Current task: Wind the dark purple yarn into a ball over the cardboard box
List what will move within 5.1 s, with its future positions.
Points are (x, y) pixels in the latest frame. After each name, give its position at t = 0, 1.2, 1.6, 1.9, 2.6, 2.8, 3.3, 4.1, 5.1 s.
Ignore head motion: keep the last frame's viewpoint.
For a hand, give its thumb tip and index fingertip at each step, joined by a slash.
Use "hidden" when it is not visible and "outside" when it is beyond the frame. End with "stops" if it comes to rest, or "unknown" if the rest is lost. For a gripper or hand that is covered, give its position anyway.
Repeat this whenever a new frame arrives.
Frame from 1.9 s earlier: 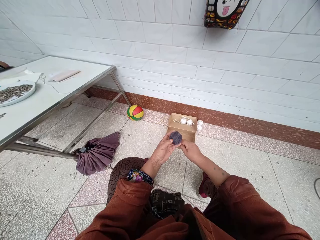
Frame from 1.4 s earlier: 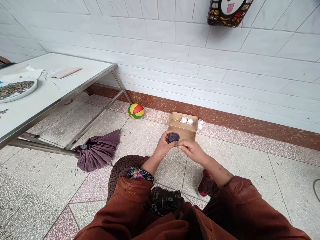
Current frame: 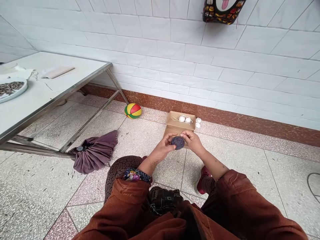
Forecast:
dark purple yarn ball: (178, 142) (176, 141) (170, 136) (180, 148) (177, 142) (176, 142) (169, 135) hidden (183, 126)
left hand: (177, 146)/(176, 135) (175, 145)/(176, 133) (172, 140)/(171, 132) (179, 152)/(180, 135) (178, 148)/(177, 134) (175, 146)/(177, 133) (171, 139)/(167, 130) unknown
right hand: (180, 134)/(181, 138) (179, 137)/(177, 141) (172, 153)/(172, 156) (182, 134)/(181, 138) (180, 138)/(179, 142) (181, 135)/(180, 139) (174, 155)/(174, 159) (172, 136)/(172, 139) (190, 116)/(188, 119)

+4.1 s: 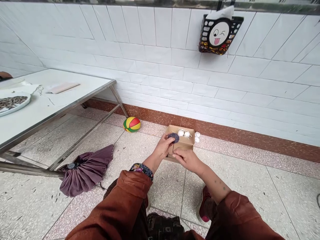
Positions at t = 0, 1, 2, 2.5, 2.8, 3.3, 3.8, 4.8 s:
dark purple yarn ball: hidden (184, 143) (189, 141) (183, 136) (187, 146) (177, 137) (184, 143) (182, 143)
right hand: (174, 154)/(173, 157) (191, 133)/(189, 136) (193, 137)/(191, 140) (183, 147)/(182, 151) (191, 135)/(191, 140) (176, 149)/(174, 150) (187, 137)/(185, 140) (187, 139)/(185, 142)

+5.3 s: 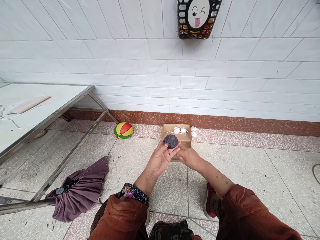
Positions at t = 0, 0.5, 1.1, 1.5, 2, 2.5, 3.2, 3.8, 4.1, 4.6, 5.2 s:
dark purple yarn ball: (171, 141) (171, 147) (169, 146) (169, 149) (177, 153) (169, 143) (170, 144) (182, 158) (176, 147) (181, 156) (178, 149)
left hand: (169, 144)/(169, 139) (173, 151)/(171, 144) (168, 149)/(170, 142) (172, 151)/(170, 145) (174, 155)/(180, 145) (170, 146)/(167, 139) (169, 147)/(169, 140) (179, 159)/(180, 141) (173, 149)/(176, 140) (179, 157)/(180, 141) (172, 151)/(177, 141)
right hand: (175, 153)/(171, 152) (178, 147)/(178, 151) (176, 146)/(177, 151) (176, 152)/(175, 154) (178, 148)/(180, 152) (175, 157)/(176, 160) (178, 148)/(178, 152) (182, 145)/(182, 148) stops

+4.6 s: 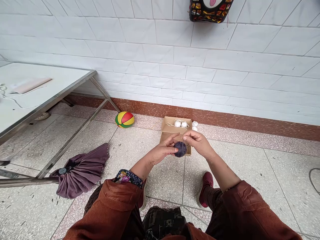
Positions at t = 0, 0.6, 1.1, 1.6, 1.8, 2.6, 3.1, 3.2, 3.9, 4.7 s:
dark purple yarn ball: (180, 149) (178, 141) (173, 141) (177, 141) (173, 140) (178, 150) (167, 135) (160, 130) (169, 138) (173, 139)
left hand: (178, 149)/(180, 134) (172, 142)/(178, 133) (172, 141)/(173, 130) (173, 142)/(178, 135) (170, 139)/(172, 134) (178, 151)/(178, 135) (163, 135)/(167, 129) (155, 129)/(158, 126) (170, 139)/(168, 134) (172, 142)/(172, 132)
right hand: (183, 138)/(182, 140) (180, 138)/(180, 141) (182, 143)/(181, 146) (180, 139)/(181, 143) (178, 144)/(181, 147) (184, 135)/(182, 138) (192, 128)/(189, 130) (188, 133)/(185, 135) (176, 155)/(172, 157) (179, 143)/(177, 146)

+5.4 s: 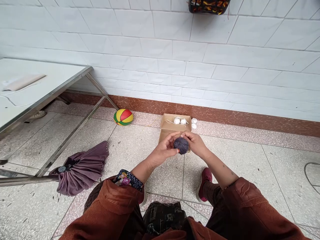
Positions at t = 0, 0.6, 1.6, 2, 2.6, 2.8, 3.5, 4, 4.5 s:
dark purple yarn ball: (181, 145) (176, 145) (181, 144) (166, 133) (180, 141) (175, 135) (180, 142) (171, 136) (181, 142)
left hand: (180, 151)/(181, 133) (177, 152)/(176, 133) (179, 150)/(183, 133) (170, 136)/(166, 129) (181, 148)/(183, 134) (177, 141)/(176, 131) (181, 149)/(181, 132) (175, 142)/(173, 132) (182, 149)/(184, 134)
right hand: (181, 136)/(181, 141) (181, 137)/(182, 141) (183, 136)/(183, 140) (176, 150)/(176, 153) (183, 138)/(182, 142) (180, 140)/(178, 143) (182, 136)/(182, 140) (178, 143)/(178, 146) (183, 137)/(183, 141)

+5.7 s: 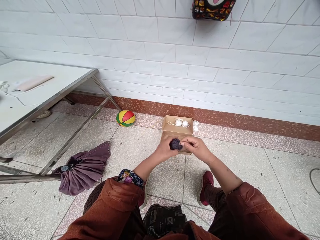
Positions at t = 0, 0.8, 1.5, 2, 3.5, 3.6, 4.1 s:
dark purple yarn ball: (175, 145) (182, 149) (175, 139) (182, 145) (187, 150) (191, 148) (188, 138)
left hand: (178, 152)/(179, 140) (184, 156)/(184, 137) (180, 145)/(176, 136) (184, 152)/(185, 139) (187, 157)/(188, 137) (190, 155)/(191, 135) (191, 145)/(188, 130)
right hand: (181, 143)/(180, 146) (184, 141)/(184, 145) (180, 149)/(180, 152) (185, 142)/(184, 145) (189, 139)/(189, 143) (192, 138)/(191, 142) (193, 146)/(192, 149)

